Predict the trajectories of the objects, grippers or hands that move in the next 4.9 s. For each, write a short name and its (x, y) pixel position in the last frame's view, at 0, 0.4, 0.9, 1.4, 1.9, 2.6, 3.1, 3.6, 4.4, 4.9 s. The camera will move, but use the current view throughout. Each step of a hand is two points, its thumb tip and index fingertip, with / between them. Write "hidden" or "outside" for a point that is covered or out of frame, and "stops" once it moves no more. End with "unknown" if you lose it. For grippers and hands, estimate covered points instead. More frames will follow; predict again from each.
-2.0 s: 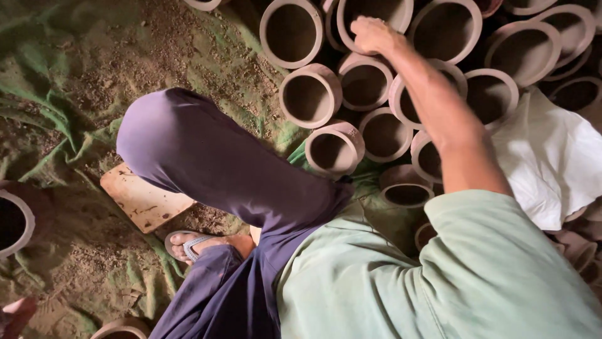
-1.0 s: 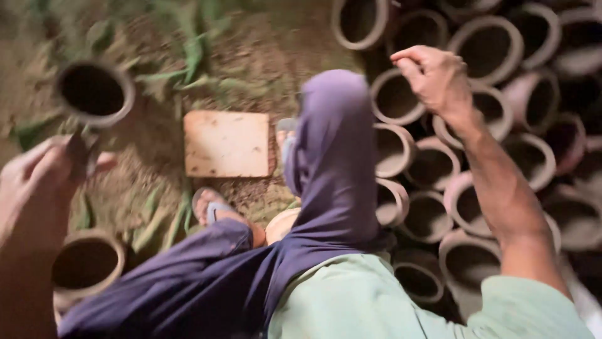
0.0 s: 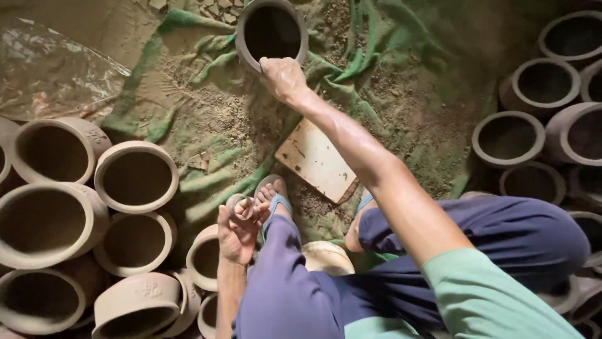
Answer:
clay pot with embossed emblem: (272, 36) (310, 64) (442, 112) (430, 117) (435, 112) (440, 116) (378, 130) (352, 146) (360, 141) (360, 138)
metal ring scraper: (243, 209) (305, 184) (345, 169) (343, 160) (357, 200) (359, 123) (272, 141) (276, 153) (285, 148) (288, 149)
left hand: (217, 205)/(243, 197) (293, 176)/(303, 171) (334, 158)/(342, 161) (327, 145)/(333, 142) (353, 183)/(356, 188) (361, 130)/(361, 138) (263, 141)/(271, 136) (262, 151)/(278, 145) (270, 152)/(281, 151) (264, 144)/(298, 142)
right hand: (258, 78)/(263, 61) (320, 58)/(315, 56) (463, 110)/(448, 116) (451, 115)/(434, 119) (464, 114)/(444, 110) (465, 115)/(448, 114) (369, 162)/(382, 161) (368, 173)/(367, 168) (330, 192)/(320, 165) (330, 164)/(330, 143)

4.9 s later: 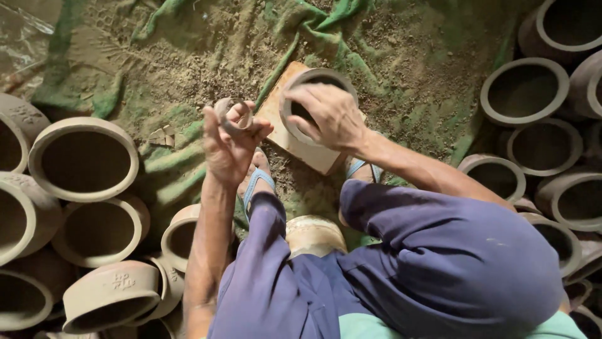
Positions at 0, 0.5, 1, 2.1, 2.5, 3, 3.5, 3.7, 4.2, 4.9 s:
metal ring scraper: (234, 116) (237, 113) (226, 110) (238, 136) (211, 131) (222, 134) (216, 128) (185, 135) (244, 138) (196, 130)
left hand: (201, 112)/(247, 106) (232, 125)/(245, 117) (253, 125)/(196, 85) (249, 149)/(231, 117) (233, 144)/(202, 113) (244, 153)/(210, 111) (241, 146)/(204, 105) (202, 159)/(176, 104) (247, 155)/(236, 118) (209, 144)/(182, 113)
right hand: (287, 132)/(287, 107) (238, 110)/(232, 100) (230, 100)/(221, 102) (232, 146)/(237, 147) (225, 116)/(210, 99) (220, 124)/(221, 122) (228, 91)/(230, 91) (233, 71)/(225, 70) (236, 144)/(242, 145) (281, 134)/(272, 117)

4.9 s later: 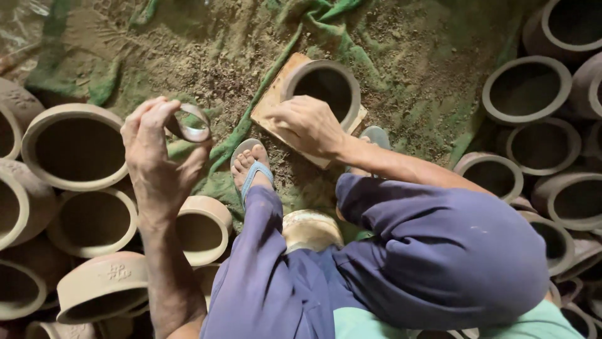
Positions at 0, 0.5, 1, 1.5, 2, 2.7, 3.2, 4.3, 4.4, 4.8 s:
metal ring scraper: (189, 122) (214, 130) (259, 112) (272, 102) (303, 67) (238, 137) (237, 125) (265, 116) (270, 106) (322, 62)
left hand: (203, 137)/(175, 104) (230, 149)/(202, 109) (278, 117)/(264, 100) (283, 106)/(272, 90) (314, 81)/(305, 61) (256, 145)/(240, 126) (250, 133)/(234, 114) (277, 118)/(264, 103) (277, 110)/(265, 96) (332, 66)/(320, 48)
right hand: (276, 129)/(268, 111) (319, 138)/(306, 118) (292, 151)/(299, 129) (293, 146)/(303, 136) (297, 138)/(306, 132) (297, 143)/(292, 112) (324, 85)/(343, 46) (292, 146)/(301, 136) stops

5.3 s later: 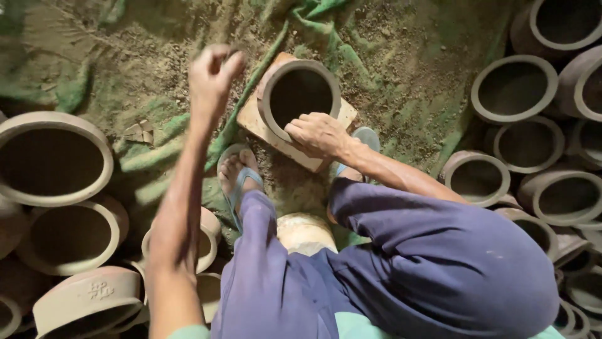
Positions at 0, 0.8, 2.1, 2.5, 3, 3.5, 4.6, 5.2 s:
clay pot with embossed emblem: (300, 100) (302, 98) (294, 106) (294, 105) (292, 105) (292, 115) (293, 117) (288, 122)
metal ring scraper: (220, 58) (260, 80) (225, 119) (230, 115) (244, 111) (228, 137) hidden (241, 97)
left hand: (251, 68)/(235, 57) (263, 79)/(258, 68) (219, 123)/(224, 115) (222, 119)/(226, 109) (249, 118)/(245, 106) (226, 138)/(226, 128) (323, 82)/(309, 70) (244, 99)/(243, 86)
right hand: (289, 141)/(294, 135) (285, 140)/(292, 133) (267, 132)/(270, 90) (284, 187)/(255, 169) (273, 150)/(270, 130) (294, 151)/(284, 137) (276, 164)/(287, 151) (281, 170)/(288, 155)

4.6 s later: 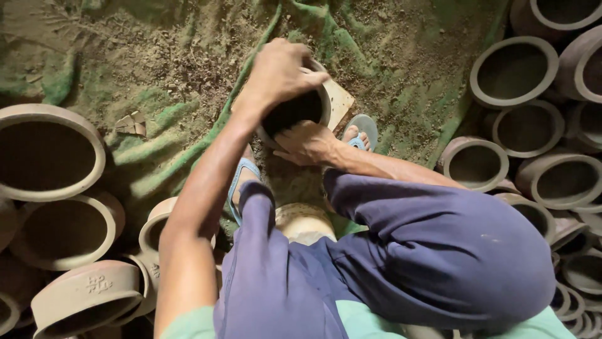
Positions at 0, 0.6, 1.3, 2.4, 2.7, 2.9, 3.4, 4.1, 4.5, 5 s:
metal ring scraper: hidden (240, 86) hidden (204, 87) (215, 79) (221, 78) (206, 60) (219, 82) (198, 71) (208, 77)
left hand: (324, 69)/(309, 57) (242, 87)/(241, 74) (339, 101)/(321, 94) (188, 82)/(204, 75) (178, 72)/(223, 71) (193, 72)/(228, 65) (223, 81)/(190, 43) (238, 100)/(207, 50) (227, 93)/(179, 36) (233, 98)/(188, 44)
right hand: (276, 155)/(287, 141) (281, 160)/(288, 145) (285, 162)/(287, 144) (270, 109)/(279, 60) (258, 87)/(257, 38) (227, 72)/(222, 34) (215, 48)/(211, 35) (209, 88)/(219, 86) (201, 56)/(177, 21) (201, 70)/(207, 61)

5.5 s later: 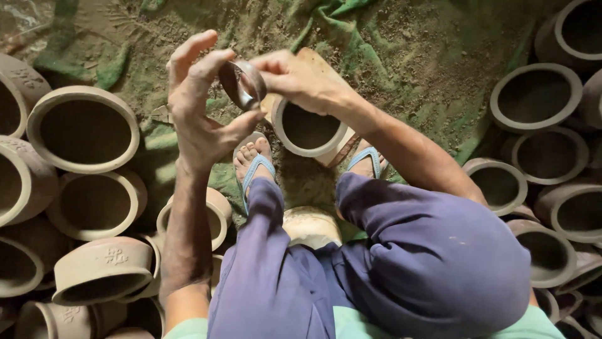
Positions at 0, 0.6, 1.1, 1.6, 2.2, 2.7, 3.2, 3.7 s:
clay pot with embossed emblem: (310, 120) (310, 120) (310, 120) (310, 120) (319, 121) (315, 123) (298, 137) (296, 139)
metal ring scraper: (243, 85) (190, 77) (221, 89) (236, 107) (210, 114) (234, 111) (248, 97) (242, 97)
left hand: (260, 105)/(223, 49) (188, 103)/(199, 65) (193, 100)/(223, 77) (247, 124)/(214, 81) (229, 122)/(195, 97) (222, 110)/(233, 103) (229, 97)/(250, 87) (224, 100)/(248, 92)
right hand: (251, 75)/(245, 78) (252, 79)/(241, 69) (234, 120)/(236, 106) (256, 80)/(251, 89) (305, 171)/(308, 149) (343, 115)/(338, 134) (328, 136)/(326, 151) (325, 127)/(310, 144)

